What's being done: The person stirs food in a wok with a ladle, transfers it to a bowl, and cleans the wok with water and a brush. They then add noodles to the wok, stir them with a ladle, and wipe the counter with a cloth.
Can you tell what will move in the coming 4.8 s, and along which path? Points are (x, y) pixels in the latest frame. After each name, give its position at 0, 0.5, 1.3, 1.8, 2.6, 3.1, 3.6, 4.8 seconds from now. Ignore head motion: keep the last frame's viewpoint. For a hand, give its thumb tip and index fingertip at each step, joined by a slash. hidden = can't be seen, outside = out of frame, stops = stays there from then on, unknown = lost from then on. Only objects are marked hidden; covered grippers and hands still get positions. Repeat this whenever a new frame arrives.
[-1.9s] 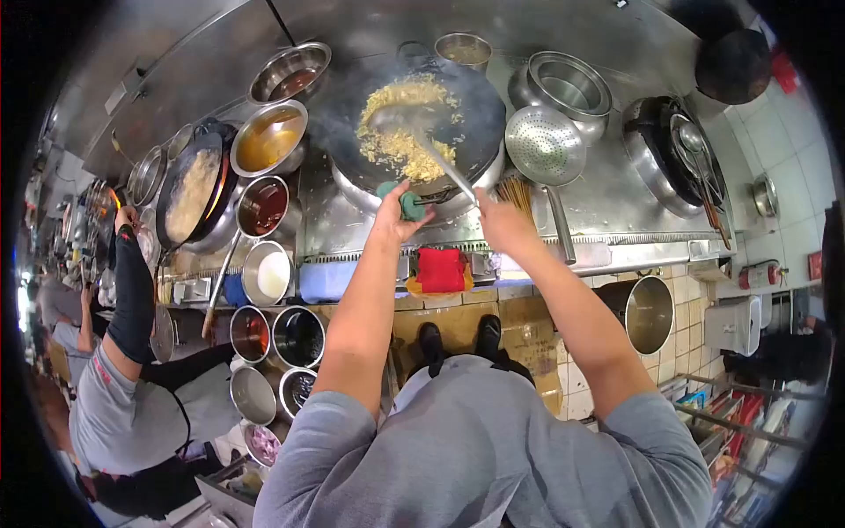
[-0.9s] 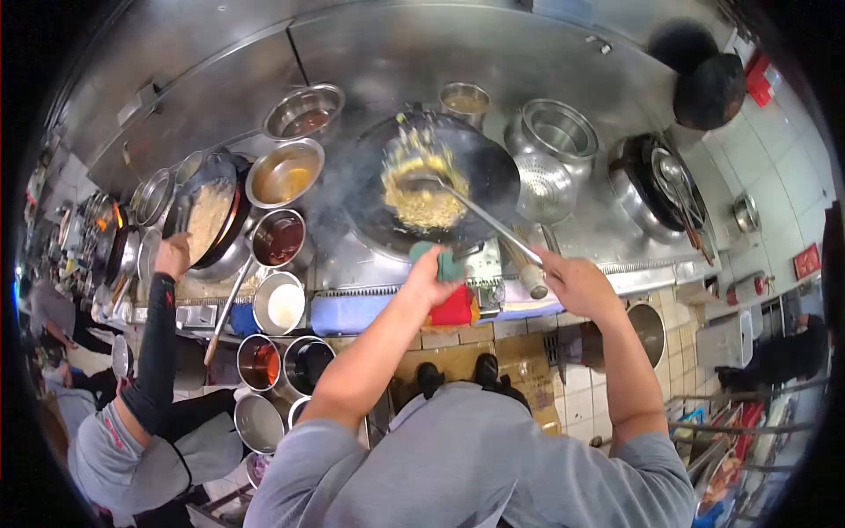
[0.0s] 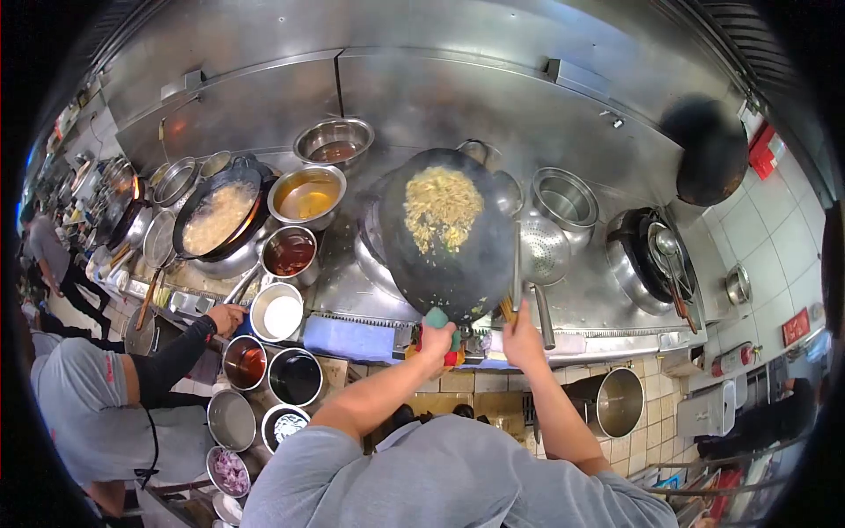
black wok: (446, 235) (447, 225) (446, 233) (447, 247) (443, 237) (455, 239) (443, 251) (436, 249)
steel ladle with wooden handle: (518, 257) (506, 277) (509, 272) (524, 287) (538, 289) (536, 284) (531, 291) (449, 341)
green cloth: (441, 326) (440, 293) (435, 306) (428, 345) (435, 323) (445, 304) (432, 350) (410, 327)
left hand: (448, 321)/(442, 316) (448, 283)/(449, 284) (445, 290)/(447, 292) (438, 341)/(429, 333) (446, 323)/(439, 317) (451, 295)/(452, 300) (443, 348)/(436, 340) (425, 325)/(428, 328)
right hand: (513, 322)/(522, 300) (541, 302)/(534, 303) (554, 285)/(541, 287) (567, 307)/(566, 308) (583, 310)/(579, 312) (579, 298)/(578, 306) (572, 311)/(568, 313) (456, 384)/(445, 376)

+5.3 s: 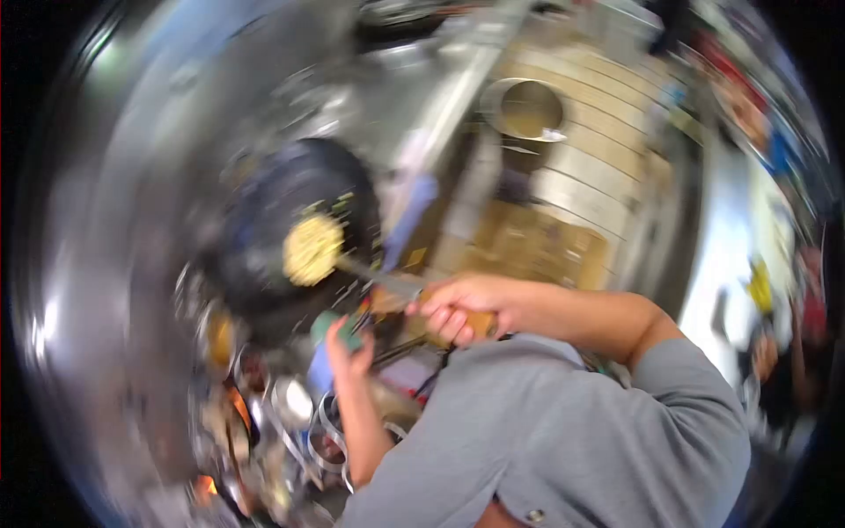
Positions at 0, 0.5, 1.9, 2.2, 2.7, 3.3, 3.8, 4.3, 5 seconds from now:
black wok: (297, 227) (593, 217) (622, 224) (601, 254) (606, 237) (581, 255) (560, 260) (574, 261) (292, 165)
steel ladle with wooden handle: (389, 284) (663, 314) (624, 324) (666, 332) (641, 292) (727, 365) (726, 379) (745, 384) (581, 181)
green cloth: (335, 330) (551, 286) (581, 253) (558, 272) (547, 293) (540, 269) (527, 281) (532, 306) (313, 268)
left hand: (343, 319)/(342, 322) (564, 284)/(563, 294) (595, 255)/(590, 260) (571, 268)/(566, 275) (561, 296)/(560, 296) (553, 272)/(551, 276) (541, 282)/(537, 286) (547, 300)/(546, 307) (316, 249)/(326, 257)
right hand: (421, 306)/(411, 311) (644, 362)/(642, 357) (590, 366)/(585, 378) (612, 412)/(615, 418) (628, 328)/(623, 325) (673, 432)/(684, 410) (674, 406)/(691, 406) (680, 426)/(696, 422) (591, 254)/(589, 247)

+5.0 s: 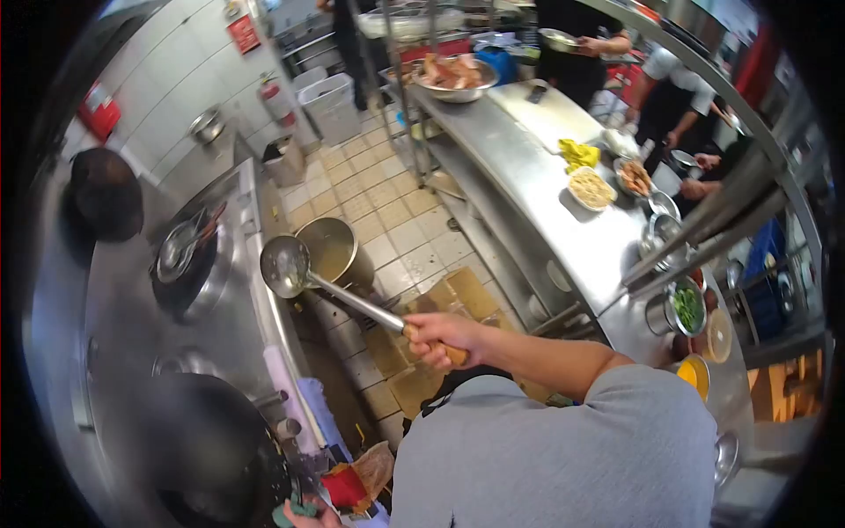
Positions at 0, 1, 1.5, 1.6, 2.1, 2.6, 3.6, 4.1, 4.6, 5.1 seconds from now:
black wok: (211, 455) (249, 520) (249, 520) (249, 520) (249, 520) (250, 527) outside outside (250, 526) (251, 522)
steel ladle with wooden handle: (359, 304) (153, 473) (176, 464) (158, 452) (161, 413) (156, 460) (214, 477) (165, 405) (174, 459) (230, 515)
green cloth: (296, 512) outside (355, 527) (364, 526) (406, 515) outside (504, 450) outside outside (324, 498)
left hand: (283, 499)/(294, 498) outside/(302, 526) (471, 423)/(474, 423) (468, 433)/(471, 434) (401, 510)/(402, 507) outside/(286, 527) (501, 444)/(501, 446) outside/(318, 526) outside/(289, 523) (335, 492)/(321, 500)
right hand: (416, 335)/(411, 331) (169, 457)/(162, 458) (184, 456)/(185, 455) (171, 435)/(170, 436) (154, 399)/(155, 399) (145, 442)/(157, 448) (227, 444)/(220, 444) (158, 392)/(157, 389) (160, 423)/(170, 442) (209, 480)/(228, 496)

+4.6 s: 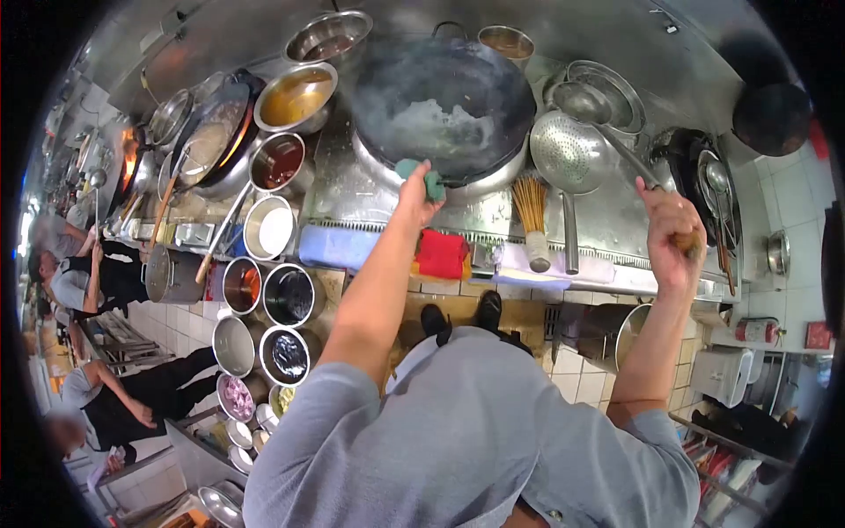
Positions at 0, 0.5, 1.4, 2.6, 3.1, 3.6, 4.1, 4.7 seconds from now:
steel ladle with wooden handle: (623, 152) (535, 191) (420, 167) (426, 127) (456, 149) (352, 112) (357, 130) (410, 130)
green cloth: (422, 178) (450, 246) (440, 259) stops
bamboo wok brush: (532, 220) (532, 220) (532, 220) (463, 108) (483, 103) (450, 91) (448, 90) (513, 23)
left hand: (428, 166)/(432, 175) (446, 261)/(443, 234) (470, 202)/(462, 187) (446, 164)/(434, 165) (451, 225)/(469, 215) (300, 115)/(302, 124) (298, 193)/(317, 190) (397, 205)/(395, 206)
right hand: (681, 195)/(649, 177) (606, 244)/(563, 234) (483, 230)/(478, 223) (505, 109)/(493, 98) (533, 106)/(517, 92) (484, 128)/(479, 108) (484, 112)/(477, 96) (550, 88)/(557, 54)

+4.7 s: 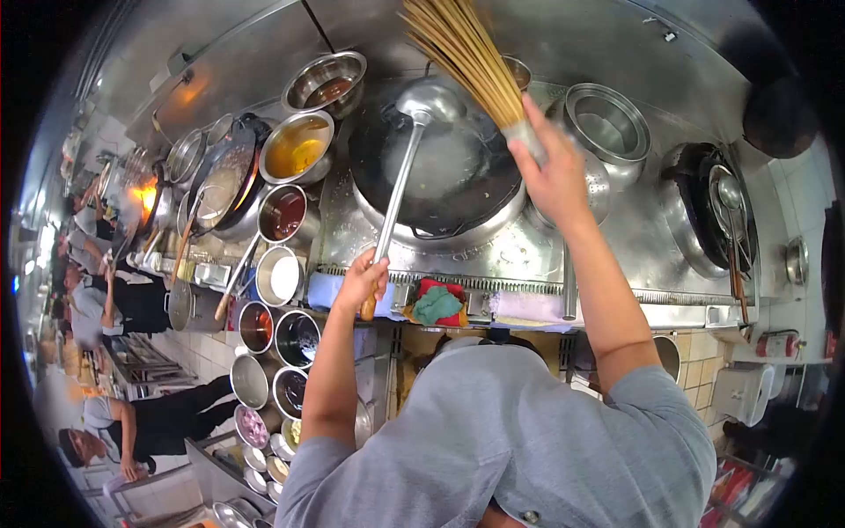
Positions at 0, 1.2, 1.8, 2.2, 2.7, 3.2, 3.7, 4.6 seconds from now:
black wok: (438, 158) (438, 158) (438, 158) (438, 158) (432, 162) (442, 161) (445, 176) (457, 138)
steel ladle with wooden handle: (400, 185) (506, 227) (588, 284) (579, 278) stops
bamboo wok brush: (478, 73) (672, 203) (564, 188) (424, 185) (475, 143) (436, 115) (546, 108) (457, 208)
left hand: (387, 264)/(388, 262) (480, 269)/(499, 253) (599, 327)/(592, 330) (447, 235)/(440, 236) (428, 241)/(422, 243) (427, 240)/(420, 241) (410, 230)/(408, 237) (378, 193)/(377, 213)
right hand: (517, 147)/(522, 106) (672, 239)/(677, 226) (597, 258)/(607, 229) (464, 181)/(455, 167) (481, 148)/(481, 139) (453, 139)/(456, 128) (556, 143)/(561, 127) (487, 251)/(493, 223)

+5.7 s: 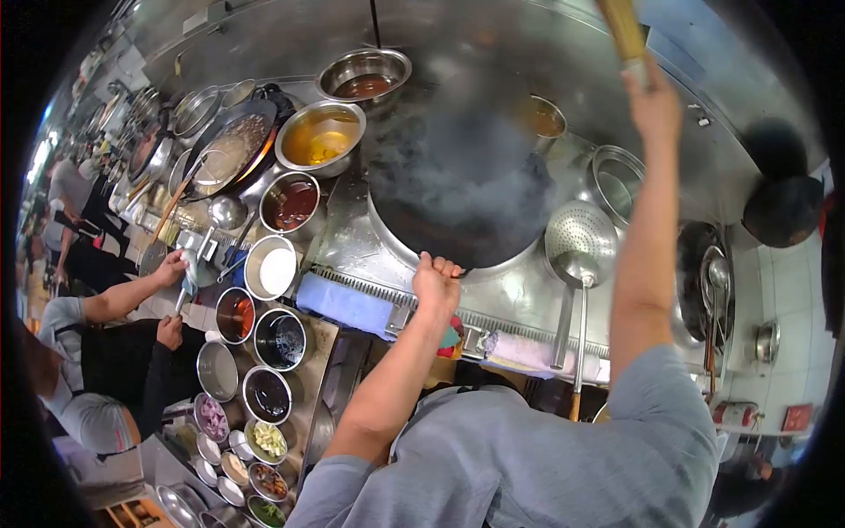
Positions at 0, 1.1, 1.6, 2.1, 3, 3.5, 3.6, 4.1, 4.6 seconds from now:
steel ladle with wooden handle: (581, 337) (581, 337) (581, 337) (590, 326) (656, 231) (612, 264) (596, 262) (627, 199) (649, 215)
bamboo wok brush: (625, 33) (667, 131) (530, 317) stops
orange cloth: (408, 343) (408, 343) (408, 343) (428, 370) (438, 373) stops
left hand: (424, 251)/(431, 265) (424, 297)/(430, 311) (363, 421)/(358, 412) (428, 383)/(432, 394) (467, 273)/(457, 274) (470, 274)/(463, 275) (458, 288)/(456, 281) (361, 471)/(356, 471) (376, 396)/(377, 398)
right hand: (623, 79)/(642, 61) (654, 173)/(668, 165) (545, 362)/(550, 336) (584, 386)/(587, 386) (677, 239)/(679, 241) (650, 307)/(627, 297) (632, 307)/(614, 302) (615, 275)/(624, 259) (671, 225)/(673, 228)

